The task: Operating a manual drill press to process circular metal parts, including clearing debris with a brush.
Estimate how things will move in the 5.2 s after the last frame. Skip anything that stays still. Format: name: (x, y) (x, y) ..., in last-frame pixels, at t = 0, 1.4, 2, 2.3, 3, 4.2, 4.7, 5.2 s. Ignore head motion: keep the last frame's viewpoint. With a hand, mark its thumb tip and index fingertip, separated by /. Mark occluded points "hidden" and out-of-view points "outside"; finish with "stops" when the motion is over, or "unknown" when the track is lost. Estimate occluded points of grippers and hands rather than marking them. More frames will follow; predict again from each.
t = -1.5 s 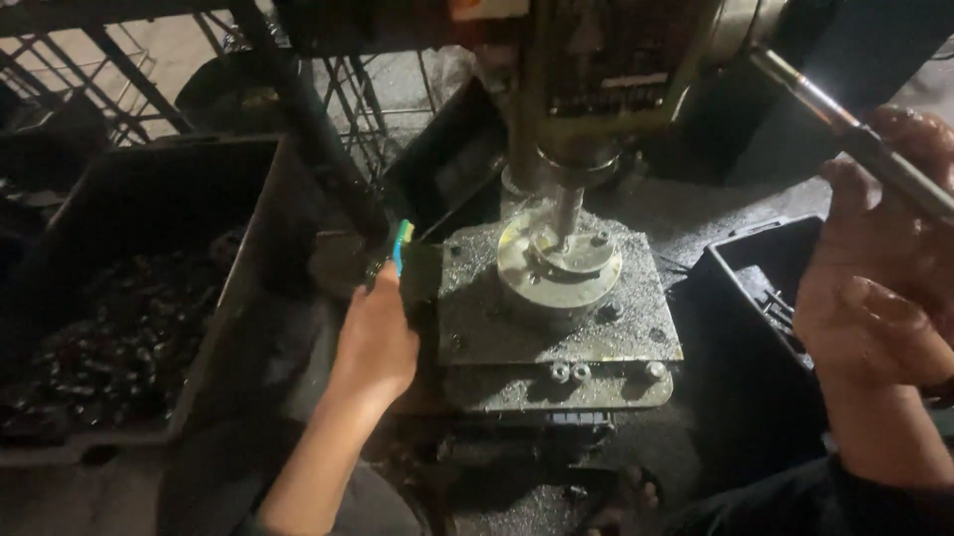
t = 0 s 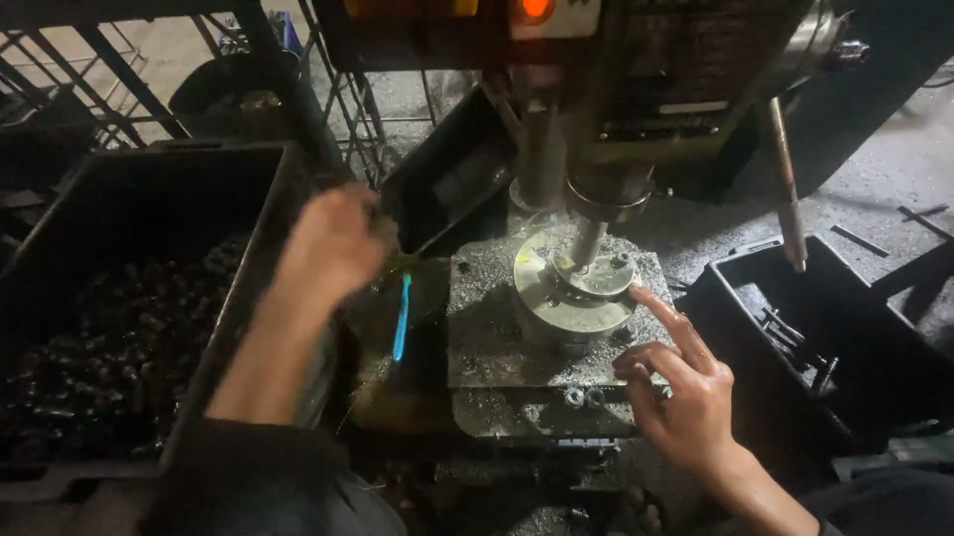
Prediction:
handful of small dark metal parts: hidden hidden (207, 205) (210, 183) hidden (316, 212) (365, 221) (389, 229)
left hand: (381, 226)/(379, 227) (221, 271)/(225, 282) (201, 203)/(221, 188) (214, 162)/(210, 157) (248, 199)/(250, 195) (325, 179)/(332, 171) (374, 195)/(375, 174) (396, 197)/(414, 188)
right hand: (638, 361)/(621, 373) (619, 371)/(607, 377) (615, 373)/(603, 378) (612, 369)/(603, 375) (617, 366)/(603, 374) (638, 335)/(604, 276) (644, 319)/(620, 259) (624, 357)/(590, 284)

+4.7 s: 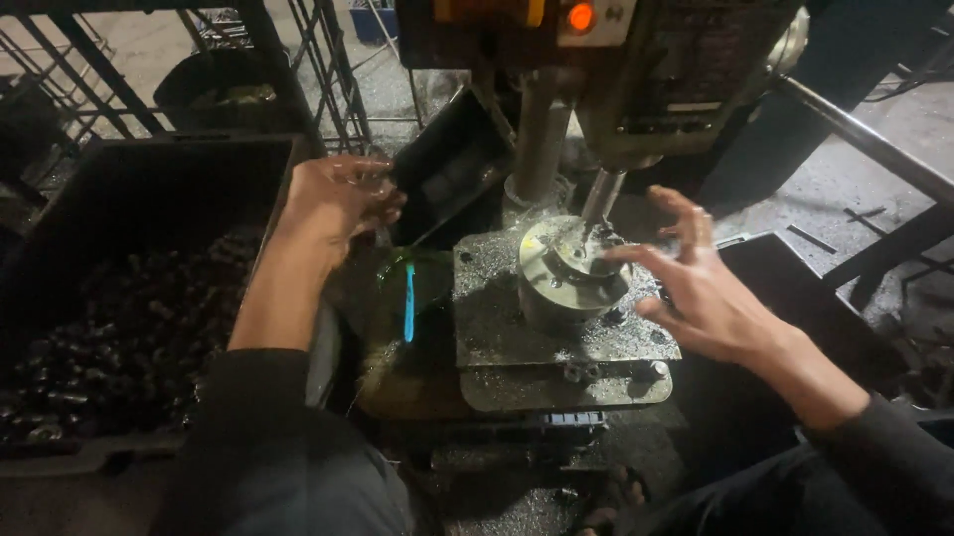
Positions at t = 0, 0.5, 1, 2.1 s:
handful of small dark metal parts: (379, 213) (400, 221) (484, 215) hidden
left hand: (388, 189)/(389, 169) (408, 191)/(424, 183) (454, 241)/(494, 218) (512, 264)/(537, 225)
right hand: (635, 297)/(611, 248) (622, 327)/(587, 269) (644, 257)/(638, 204) (635, 318)/(657, 290)

